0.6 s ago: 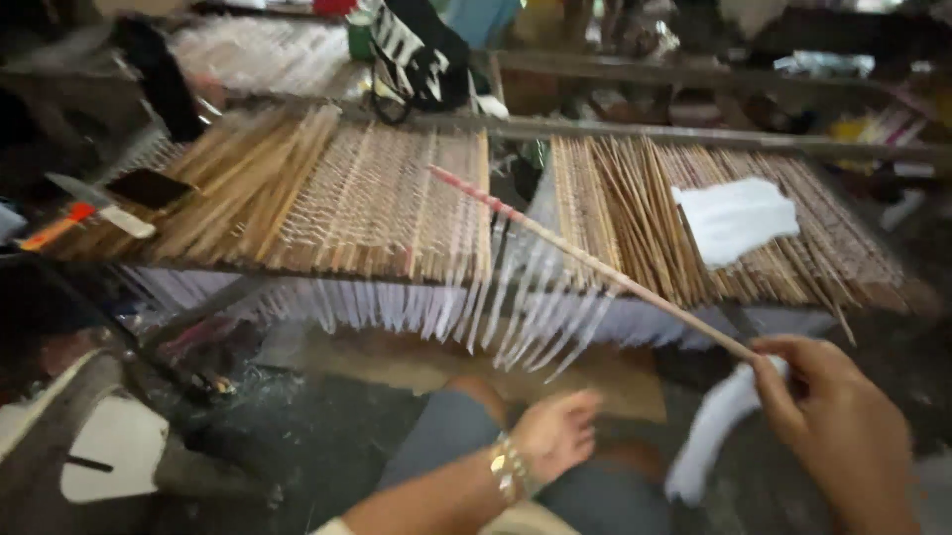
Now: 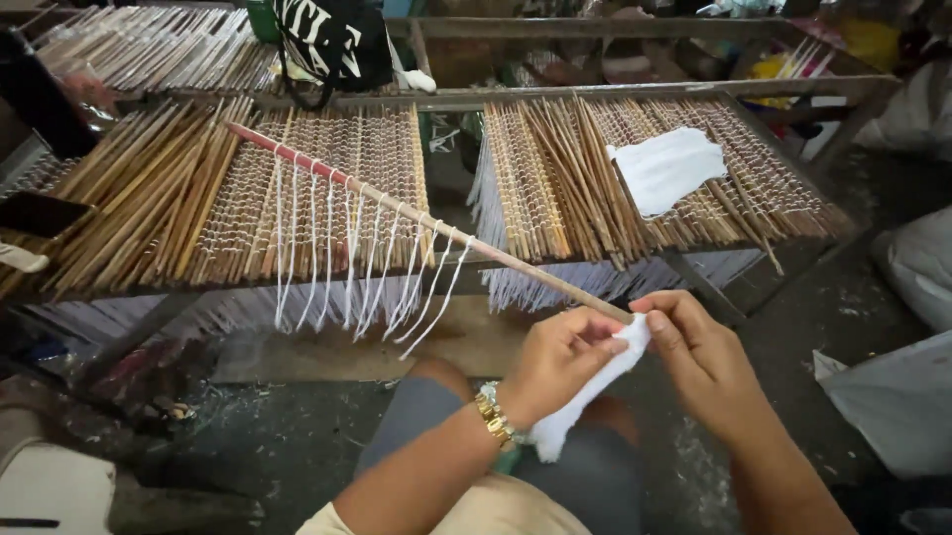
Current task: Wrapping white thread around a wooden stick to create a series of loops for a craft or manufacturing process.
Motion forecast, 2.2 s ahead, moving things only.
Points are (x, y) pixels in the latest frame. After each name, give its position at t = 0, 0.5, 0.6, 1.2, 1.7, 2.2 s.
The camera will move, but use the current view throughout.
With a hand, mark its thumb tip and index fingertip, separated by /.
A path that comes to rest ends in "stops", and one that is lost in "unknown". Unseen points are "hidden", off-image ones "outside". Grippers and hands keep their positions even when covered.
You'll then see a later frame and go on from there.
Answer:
left hand: (618, 339)/(615, 335) (614, 341)/(613, 331) (612, 334)/(614, 328) (592, 315)/(604, 315) (573, 304)/(575, 298) (549, 294)/(559, 304)
right hand: (654, 318)/(635, 317) (642, 325)/(636, 309) (632, 331)/(635, 312) (638, 324)/(644, 309) (641, 322)/(650, 314) (646, 327)/(620, 295)

